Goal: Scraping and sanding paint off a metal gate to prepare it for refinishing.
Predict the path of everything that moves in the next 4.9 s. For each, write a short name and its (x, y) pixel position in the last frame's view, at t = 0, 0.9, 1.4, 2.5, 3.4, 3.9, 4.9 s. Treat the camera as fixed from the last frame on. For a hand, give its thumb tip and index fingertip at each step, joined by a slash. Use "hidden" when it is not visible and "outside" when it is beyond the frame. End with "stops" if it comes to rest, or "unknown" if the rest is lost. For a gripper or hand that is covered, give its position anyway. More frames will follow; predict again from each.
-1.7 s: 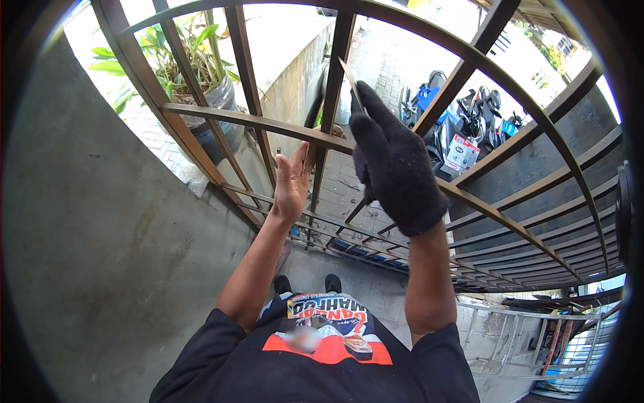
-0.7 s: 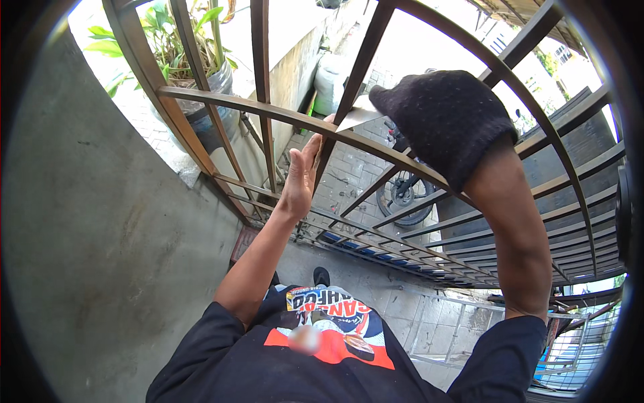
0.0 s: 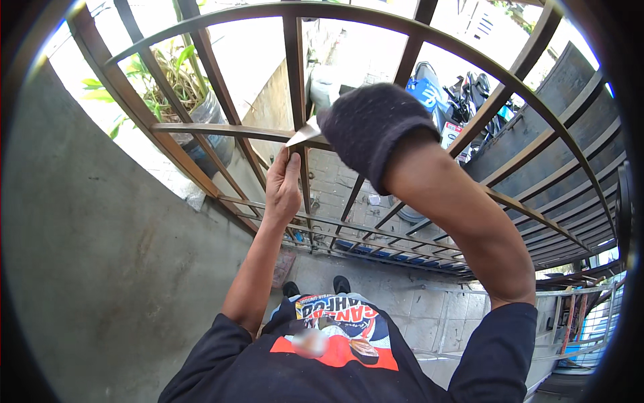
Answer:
metal paint scraper: (308, 131) (321, 70) (371, 149) (384, 248) (362, 249) (354, 245) (360, 255)
folded brown sandpaper: hidden (314, 147) (303, 148) (258, 154) (253, 152) (262, 151) (262, 146)
left hand: (295, 153)/(302, 138) (303, 151)/(316, 140) (296, 155)/(311, 140) (229, 159)/(246, 137) (222, 152)/(243, 131) (220, 154)/(259, 128) (206, 142)/(259, 123)
right hand: (350, 126)/(349, 120) (339, 124)/(334, 112) (419, 142)/(368, 126) (386, 260)/(381, 246) (367, 262)/(361, 250) (357, 259)/(350, 245) (361, 269)/(358, 256)

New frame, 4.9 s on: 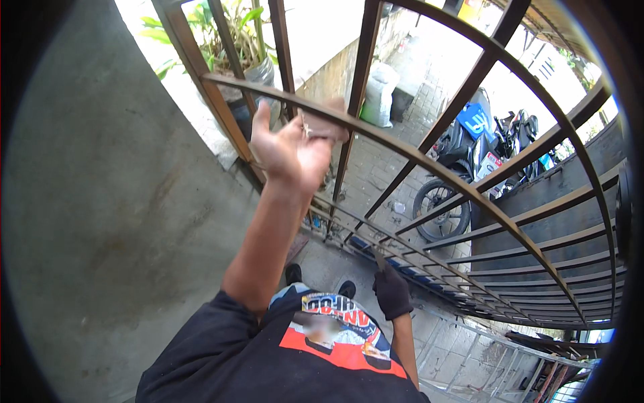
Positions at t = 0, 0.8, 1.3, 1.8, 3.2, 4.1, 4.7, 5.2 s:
metal paint scraper: (380, 261) (379, 260) (366, 163) (346, 139) (339, 148) (337, 152) (340, 151) (360, 176)
folded brown sandpaper: (324, 122) (322, 132) (325, 130) (323, 116) (311, 122) (314, 123) (316, 126) (274, 122)
left hand: (268, 100)/(327, 98) (246, 123)/(323, 110) (253, 126)/(326, 112) (248, 96)/(326, 99) (304, 127)/(315, 108) (304, 126)/(313, 110) (311, 136)/(320, 118) (282, 137)/(287, 115)
right hand: (377, 275)/(378, 261) (378, 271)/(378, 265) (367, 184)/(379, 154) (344, 153)/(357, 125) (339, 163)/(347, 141) (337, 169)/(348, 139) (341, 164)/(348, 138) (354, 191)/(364, 166)

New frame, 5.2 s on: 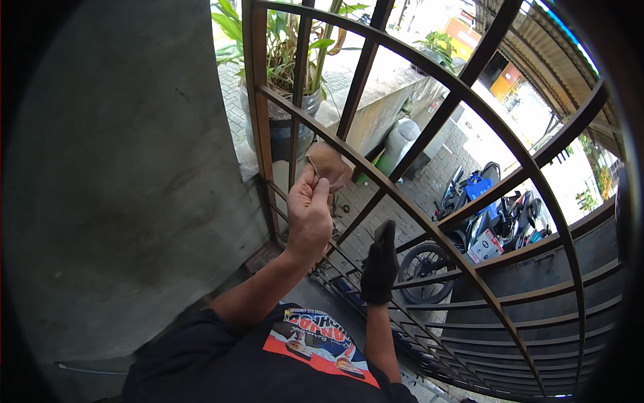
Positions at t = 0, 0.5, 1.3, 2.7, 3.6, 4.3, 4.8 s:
metal paint scraper: (381, 234) (395, 260) (390, 276) (380, 256) (390, 230) (399, 228) (389, 243)
folded brown sandpaper: (329, 165) (367, 168) (356, 180) (385, 199) (393, 205) (392, 213) (380, 224)
left hand: (333, 182)/(342, 162) (395, 227)/(370, 168) (345, 177)/(353, 168) (371, 214)/(399, 175) (380, 173)/(411, 217) (393, 198)/(409, 214) (380, 210)/(394, 224)
right hand: (372, 246)/(387, 225) (389, 274)/(404, 254) (387, 284)/(397, 265) (372, 268)/(382, 254) (376, 239)/(415, 227) (382, 238)/(414, 235) (377, 249)/(407, 249)

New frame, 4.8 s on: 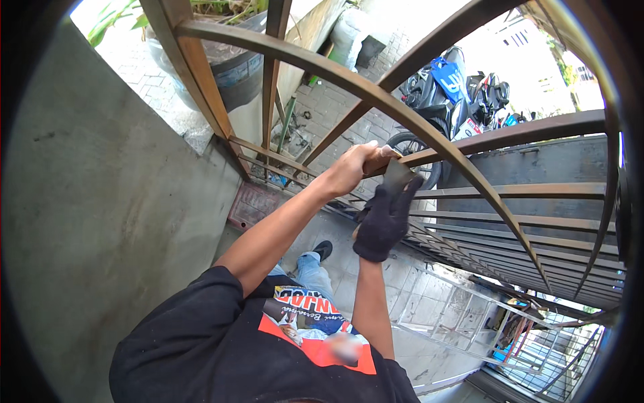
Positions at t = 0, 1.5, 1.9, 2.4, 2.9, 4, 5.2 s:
metal paint scraper: (395, 177) (401, 167) (419, 160) (401, 174) (377, 176) (366, 183) (370, 179)
folded brown sandpaper: (382, 158) (385, 153) (396, 151) (382, 166) (368, 161) (360, 168) (363, 165)
left hand: (378, 142)/(399, 155) (376, 137)/(410, 151) (376, 135)/(422, 154) (359, 163)/(399, 161) (363, 160)/(387, 165) (358, 167)/(375, 172) (351, 159)/(382, 166)
right hand: (384, 189)/(417, 180) (388, 181)/(425, 166) (398, 175)/(436, 162) (388, 185)/(417, 172) (372, 186)/(397, 169) (358, 190)/(376, 175) (360, 189)/(380, 173)

